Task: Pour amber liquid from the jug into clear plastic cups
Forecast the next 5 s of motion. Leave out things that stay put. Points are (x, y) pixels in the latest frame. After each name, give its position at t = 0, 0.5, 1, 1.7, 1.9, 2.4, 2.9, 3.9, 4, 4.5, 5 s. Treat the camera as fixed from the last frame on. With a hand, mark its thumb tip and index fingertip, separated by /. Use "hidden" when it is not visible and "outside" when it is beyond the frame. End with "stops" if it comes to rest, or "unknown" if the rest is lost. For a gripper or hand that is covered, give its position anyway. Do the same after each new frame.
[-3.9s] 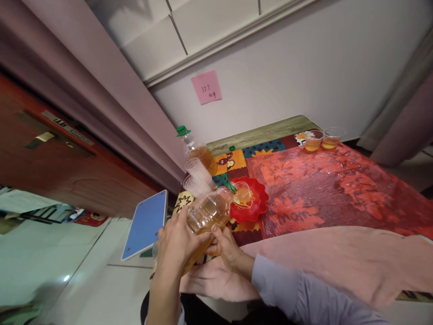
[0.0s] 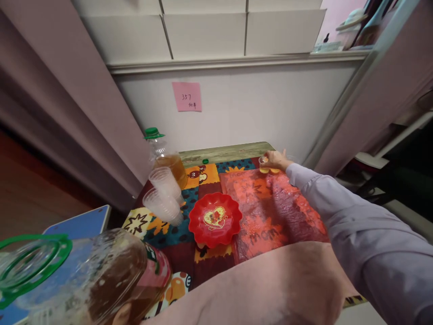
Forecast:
open plastic jug with green handle: hidden hidden (112, 280) (123, 280) (126, 277) (128, 274) (123, 274) (143, 258) (154, 248) (158, 254) (161, 257)
clear plastic cup: hidden hidden hidden (163, 188) (163, 187) (197, 193) (218, 214) stops
right hand: (261, 164)/(264, 159) (267, 154)/(271, 150) (248, 160)/(249, 153) (164, 209)/(166, 213) (167, 210)/(166, 210) (198, 203)/(201, 206) (222, 222)/(219, 216) (151, 300)/(166, 243) (156, 290)/(168, 246) (159, 286)/(164, 253) (160, 285)/(163, 261)

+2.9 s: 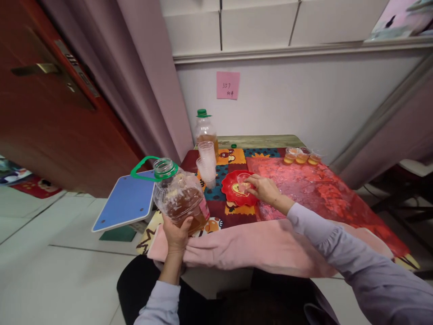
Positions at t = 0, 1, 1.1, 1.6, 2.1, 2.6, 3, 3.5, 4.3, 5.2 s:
open plastic jug with green handle: (181, 201) (197, 192) (203, 187) (205, 192) (206, 196) (208, 196) stops
left hand: (191, 214)/(175, 205) (206, 203)/(184, 189) (210, 201)/(187, 184) (211, 205)/(192, 184) (211, 207)/(199, 183) (209, 204)/(200, 181) stops
right hand: (247, 188)/(245, 183) (204, 212)/(209, 189) (208, 207)/(210, 191) (210, 205)/(207, 195) (209, 207)/(205, 202) (211, 203)/(207, 199) (212, 203)/(207, 199) stops

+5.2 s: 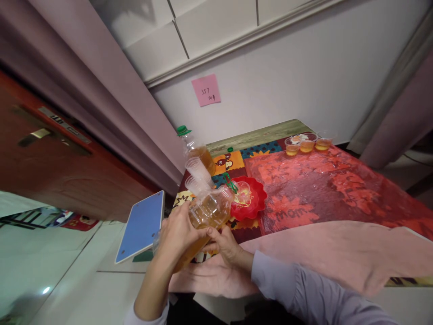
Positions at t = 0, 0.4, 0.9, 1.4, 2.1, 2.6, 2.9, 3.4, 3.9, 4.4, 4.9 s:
open plastic jug with green handle: (204, 218) (204, 217) (205, 217) (205, 216) (204, 216) (205, 216) (205, 217) (205, 217) (205, 217) (198, 212) (178, 227)
left hand: (206, 227)/(194, 204) (205, 227)/(195, 205) (206, 226)/(196, 203) (206, 227)/(196, 205) (206, 226)/(195, 207) (206, 226)/(195, 206) (206, 226)/(195, 204) (206, 226)/(194, 203) (207, 226)/(195, 203) (203, 225)/(182, 207) (186, 236)/(167, 225)
right hand: (205, 229)/(204, 221) (206, 229)/(204, 222) (207, 228)/(204, 221) (207, 228)/(205, 219) (207, 228)/(204, 221) (207, 228)/(204, 222) (207, 228)/(205, 221) (207, 228)/(205, 221) (207, 229)/(205, 222) (202, 235)/(208, 212) (200, 237)/(202, 220)

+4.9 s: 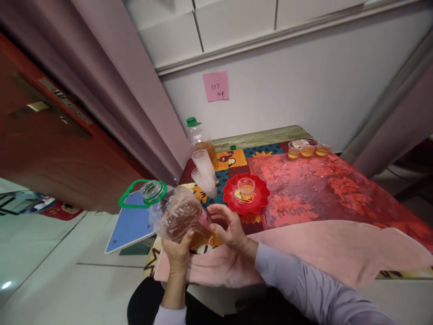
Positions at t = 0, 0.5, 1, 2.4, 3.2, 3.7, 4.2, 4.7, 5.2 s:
open plastic jug with green handle: (181, 217) (184, 216) (180, 215) (171, 221) (184, 216) (185, 217) (185, 215) (182, 216) (181, 217)
clear plastic cup: (246, 189) (246, 189) (245, 186) (280, 149) stops
clear plastic cup: hidden hidden hidden hidden (198, 165) (196, 167) (244, 190) stops
left hand: (190, 225)/(169, 215) (194, 228)/(179, 218) (193, 225)/(183, 222) (190, 230)/(178, 227) (195, 234)/(180, 219) (196, 233)/(179, 223) (196, 230)/(179, 220) (196, 230)/(173, 216) (194, 225)/(173, 213)
right hand: (208, 225)/(209, 210) (244, 192)/(245, 177) (242, 191)/(241, 178) (276, 151)/(281, 145) (203, 179)/(204, 181) (203, 175)/(204, 174) (251, 190)/(249, 192) (251, 195)/(246, 180) (244, 196)/(246, 172)

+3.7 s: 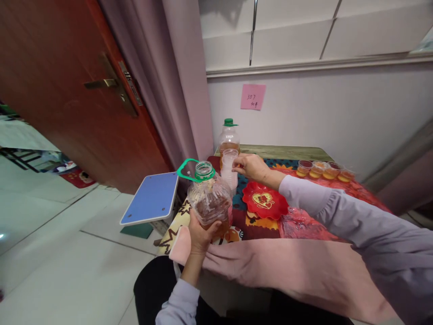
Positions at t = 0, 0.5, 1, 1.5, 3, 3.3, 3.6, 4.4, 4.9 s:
open plastic jug with green handle: (210, 203) (210, 202) (208, 201) (208, 202) (232, 198) (236, 199) stops
clear plastic cup: (230, 160) (267, 192) stops
left hand: (220, 219)/(202, 207) (219, 217)/(202, 205) (220, 217)/(198, 200) (220, 211)/(199, 197) (235, 212)/(213, 188) (238, 211)/(219, 187) (235, 208)/(221, 186) (236, 207)/(221, 186) (238, 206)/(224, 185)
right hand: (234, 169)/(233, 169) (273, 195)/(270, 196) (273, 199)/(270, 183) (266, 199)/(272, 177) unknown

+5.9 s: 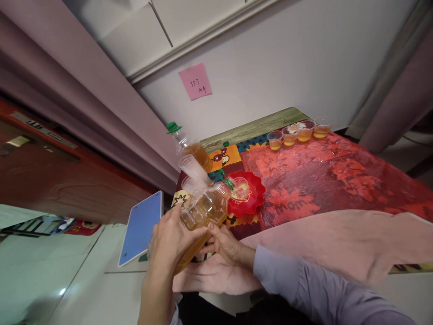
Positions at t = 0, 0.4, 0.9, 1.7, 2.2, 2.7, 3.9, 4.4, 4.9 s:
open plastic jug with green handle: (201, 216) (201, 215) (200, 216) (200, 216) (200, 216) (200, 216) (200, 214) (178, 223) (184, 221)
left hand: (205, 223)/(186, 204) (203, 222)/(185, 203) (203, 222)/(185, 203) (204, 222)/(185, 203) (204, 223)/(186, 205) (203, 223)/(185, 206) (203, 223)/(182, 201) (188, 235)/(172, 222) (194, 234)/(182, 223)
right hand: (209, 224)/(197, 222) (209, 224)/(197, 223) (210, 223)/(198, 222) (209, 223)/(198, 222) (208, 224)/(197, 222) (209, 224)/(197, 224) (208, 223)/(201, 219) (204, 236)/(200, 212) (216, 213)/(216, 204)

